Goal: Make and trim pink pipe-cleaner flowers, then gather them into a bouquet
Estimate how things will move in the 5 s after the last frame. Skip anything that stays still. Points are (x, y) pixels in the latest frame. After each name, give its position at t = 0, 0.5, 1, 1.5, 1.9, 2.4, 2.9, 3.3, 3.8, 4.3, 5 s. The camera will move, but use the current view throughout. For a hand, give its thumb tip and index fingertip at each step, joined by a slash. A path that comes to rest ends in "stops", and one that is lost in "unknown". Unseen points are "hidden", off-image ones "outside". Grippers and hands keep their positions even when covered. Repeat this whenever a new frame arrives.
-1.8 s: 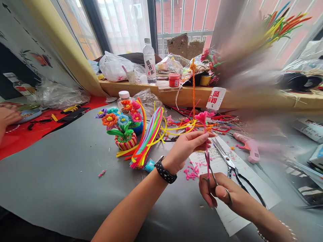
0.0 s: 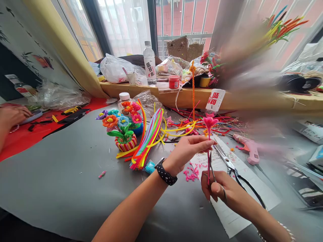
pink pipe-cleaner flower: (209, 136) (208, 136) (206, 135) (202, 132) (199, 126) (204, 126) (203, 126) (203, 126) (202, 126) (201, 125) (195, 123)
small metal scissors: (210, 169) (209, 170) (210, 171) (225, 168) (210, 170) stops
left hand: (215, 143)/(218, 145) (214, 142)/(216, 145) (211, 138)/(213, 141) (207, 135)/(210, 138) (212, 139)/(213, 140) (212, 140)/(215, 141) (211, 139)/(214, 140) (212, 139)/(214, 140) (211, 139)/(213, 140) (210, 137)/(213, 138) (208, 135)/(208, 136)
right hand: (214, 184)/(210, 201) (205, 183)/(213, 202) (204, 180)/(220, 205) (205, 171)/(214, 186) (208, 179)/(207, 201) (208, 190)/(204, 201) (211, 189)/(207, 202) (211, 191)/(207, 204) (210, 192)/(207, 204) (211, 187)/(213, 206) (211, 184)/(209, 203)

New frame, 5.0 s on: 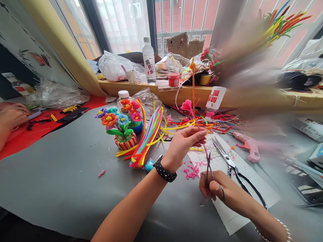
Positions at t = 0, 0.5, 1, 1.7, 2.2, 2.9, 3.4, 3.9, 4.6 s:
pink pipe-cleaner flower: (195, 121) (201, 123) (200, 123) (203, 123) (203, 123) (201, 123) (202, 123) (200, 122) (196, 121)
left hand: (209, 133)/(208, 134) (212, 137)/(211, 138) (209, 135)/(209, 138) (213, 139)/(211, 140) (213, 139)/(211, 140) (211, 137)/(209, 141) (212, 137)/(208, 141) (212, 137)/(208, 141) (207, 133)/(206, 136)
right hand: (211, 183)/(209, 200) (211, 190)/(208, 203) (207, 188)/(207, 202) (207, 188)/(210, 203) (206, 187)/(211, 203) (206, 188)/(211, 203) (207, 190)/(212, 204) (203, 186)/(216, 203) (203, 183)/(217, 200)

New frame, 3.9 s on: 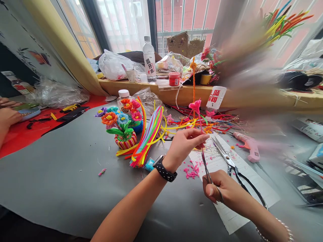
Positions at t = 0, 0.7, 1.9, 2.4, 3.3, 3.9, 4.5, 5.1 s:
pink pipe-cleaner flower: (200, 122) (197, 120) (194, 120) (197, 121) (202, 123) (198, 120) (232, 147) (240, 145)
small metal scissors: (206, 169) (207, 168) (208, 168) (211, 167) (208, 169) (214, 165) (251, 149) (259, 146)
left hand: (212, 137)/(208, 140) (208, 133)/(206, 136) (206, 131)/(205, 134) (208, 132)/(206, 135) (215, 137)/(209, 142) (210, 133)/(208, 138) (235, 167)/(229, 171) (209, 145)/(203, 141)
right hand: (204, 185)/(216, 202) (203, 182)/(217, 199) (203, 180)/(219, 199) (212, 182)/(212, 198) (205, 184)/(218, 202) (209, 174)/(221, 196) (229, 151)/(226, 153) (241, 144)/(236, 146)

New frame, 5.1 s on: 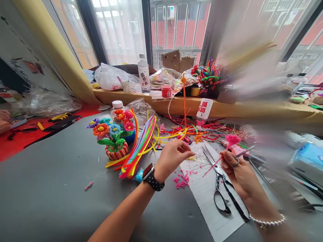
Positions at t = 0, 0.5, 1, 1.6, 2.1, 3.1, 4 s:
pink pipe-cleaner flower: (224, 154) (202, 166) (197, 162) stops
small metal scissors: (239, 155) (215, 168) (201, 176) (199, 181) (197, 181) (196, 180) (195, 180)
left hand: (196, 155)/(191, 151) (204, 154)/(206, 148) (201, 152)/(200, 147) (200, 150)/(197, 146) (200, 150)/(197, 148) (199, 150)/(189, 136) (202, 153)/(191, 142)
right hand: (224, 153)/(221, 155) (202, 171)/(200, 180) (197, 189)/(197, 200) (199, 195)/(203, 219) (195, 194)/(206, 223) (195, 194)/(199, 220) (196, 194)/(198, 220)

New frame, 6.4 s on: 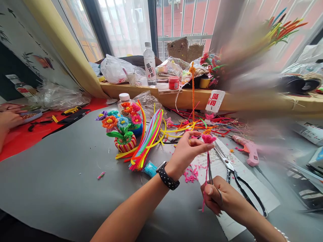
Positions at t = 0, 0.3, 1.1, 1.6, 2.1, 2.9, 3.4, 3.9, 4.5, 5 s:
pink pipe-cleaner flower: (208, 155) (208, 155) (208, 154) (203, 150) (208, 151) (215, 161) (229, 156) (243, 153) (225, 157) (208, 159)
small metal scissors: (210, 173) (210, 174) (209, 173) (215, 170) (236, 170) (248, 162) (256, 162) (253, 161) (250, 160) (235, 163)
left hand: (216, 145)/(202, 136) (215, 144)/(202, 136) (214, 144)/(203, 135) (210, 138)/(199, 131) (211, 140)/(202, 133) (223, 161)/(208, 139) (226, 169)/(213, 145) (217, 182)/(212, 158) (205, 143)/(201, 135) (218, 148)/(210, 136)
right hand: (203, 185)/(218, 216) (204, 185)/(218, 217) (204, 183)/(219, 216) (213, 184)/(216, 211) (202, 175)/(204, 185) (225, 154)/(225, 162) (235, 149)/(231, 153) (255, 144)/(254, 149) (229, 150)/(225, 153) (213, 159)/(207, 170)

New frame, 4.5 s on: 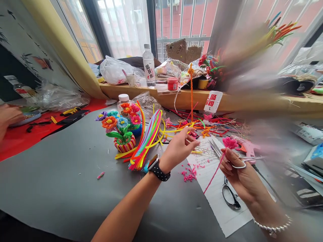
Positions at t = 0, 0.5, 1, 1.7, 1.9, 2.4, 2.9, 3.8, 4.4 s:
pink pipe-cleaner flower: (223, 156) (206, 158) (202, 154) (203, 154) (202, 154) (202, 153) (200, 153) (206, 159) (204, 154)
small metal scissors: (246, 159) (232, 161) (205, 180) (205, 179) (206, 179) (206, 179) (207, 183) (206, 178) (207, 179)
left hand: (202, 142)/(199, 134) (215, 147)/(208, 136) (208, 139)/(196, 131) (210, 140)/(197, 132) (209, 140)/(195, 131) (206, 137)/(194, 130) (205, 136)/(193, 128) (214, 147)/(201, 135) (210, 141)/(196, 131)
right hand: (226, 149)/(222, 152) (211, 158)/(205, 169) (211, 203)/(188, 207) (209, 201)/(208, 234) (205, 197)/(212, 235) (201, 194)/(214, 233) (199, 197)/(215, 236) (203, 197)/(207, 228) (196, 190)/(215, 229)

